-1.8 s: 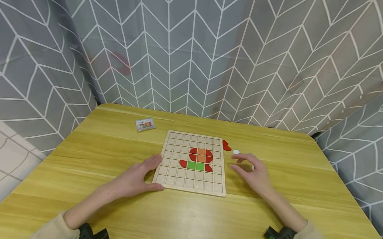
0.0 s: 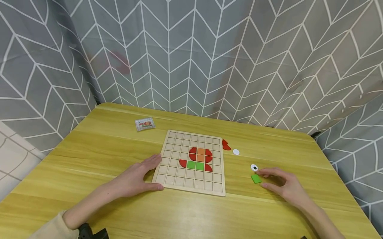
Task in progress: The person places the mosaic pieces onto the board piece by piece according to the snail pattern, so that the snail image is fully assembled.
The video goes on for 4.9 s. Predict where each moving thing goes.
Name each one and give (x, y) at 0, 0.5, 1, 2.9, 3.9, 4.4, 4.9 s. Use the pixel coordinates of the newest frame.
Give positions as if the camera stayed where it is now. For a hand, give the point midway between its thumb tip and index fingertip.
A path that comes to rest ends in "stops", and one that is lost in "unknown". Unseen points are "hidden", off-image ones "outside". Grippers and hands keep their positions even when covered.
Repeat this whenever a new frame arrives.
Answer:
green square tile: (256, 179) (255, 178) (238, 167) (184, 156) stops
right hand: (261, 181) (259, 179) (243, 167) (184, 156) (210, 152) (230, 150) (228, 151)

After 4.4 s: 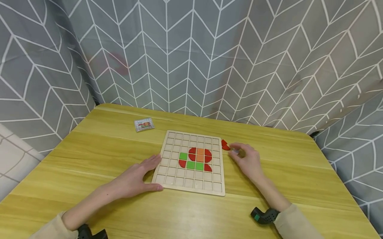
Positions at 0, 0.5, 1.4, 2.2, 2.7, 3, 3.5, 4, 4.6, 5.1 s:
red quarter-circle tile: (226, 147) (226, 148) (225, 151) (227, 151) (226, 151) (225, 152) (225, 153) (221, 150) (196, 149) (185, 148)
right hand: (229, 150) (227, 151) (226, 153) (229, 150) (226, 152) (225, 153) (224, 153) (220, 151) (194, 150) (182, 148)

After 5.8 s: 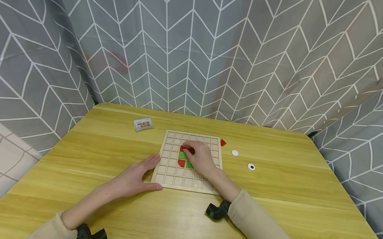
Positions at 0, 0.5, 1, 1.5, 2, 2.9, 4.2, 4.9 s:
red quarter-circle tile: (223, 143) (223, 143) (223, 142) (223, 144) (224, 146) (225, 145) (178, 146) (175, 148)
right hand: (181, 149) (194, 144) (224, 143) (223, 145) (224, 146) (226, 145) (176, 146) (174, 146)

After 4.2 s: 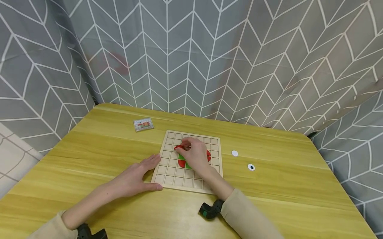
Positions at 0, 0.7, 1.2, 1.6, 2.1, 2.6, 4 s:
right hand: (176, 146) (174, 147) (176, 147) (202, 148) (233, 154) (235, 154) (232, 157)

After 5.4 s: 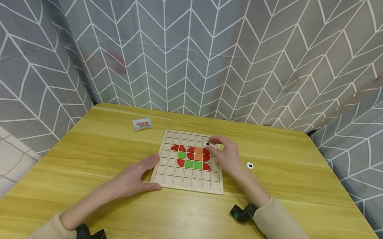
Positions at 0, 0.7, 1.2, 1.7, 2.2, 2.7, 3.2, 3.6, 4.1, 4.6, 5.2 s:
round white eye tile: (207, 144) (185, 140) stops
round white eye tile: (250, 165) (250, 165) (250, 165) (250, 165) (250, 165) (250, 165) (250, 165) (248, 165) (247, 163) (246, 163) (240, 154)
right hand: (206, 144) (184, 140) (182, 141) (182, 141) (186, 141) (223, 152) (247, 165) (246, 166) (247, 165) (247, 165) (241, 156)

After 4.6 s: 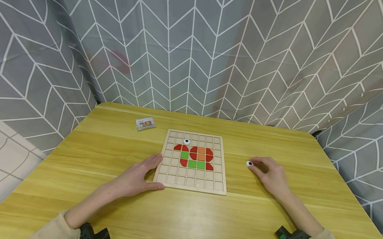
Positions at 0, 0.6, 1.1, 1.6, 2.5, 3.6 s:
round white eye tile: (250, 163) (243, 154) (212, 142) (187, 138) (178, 141) (179, 140)
right hand: (251, 166) (244, 156) (212, 143) (186, 138) (176, 141) (222, 147)

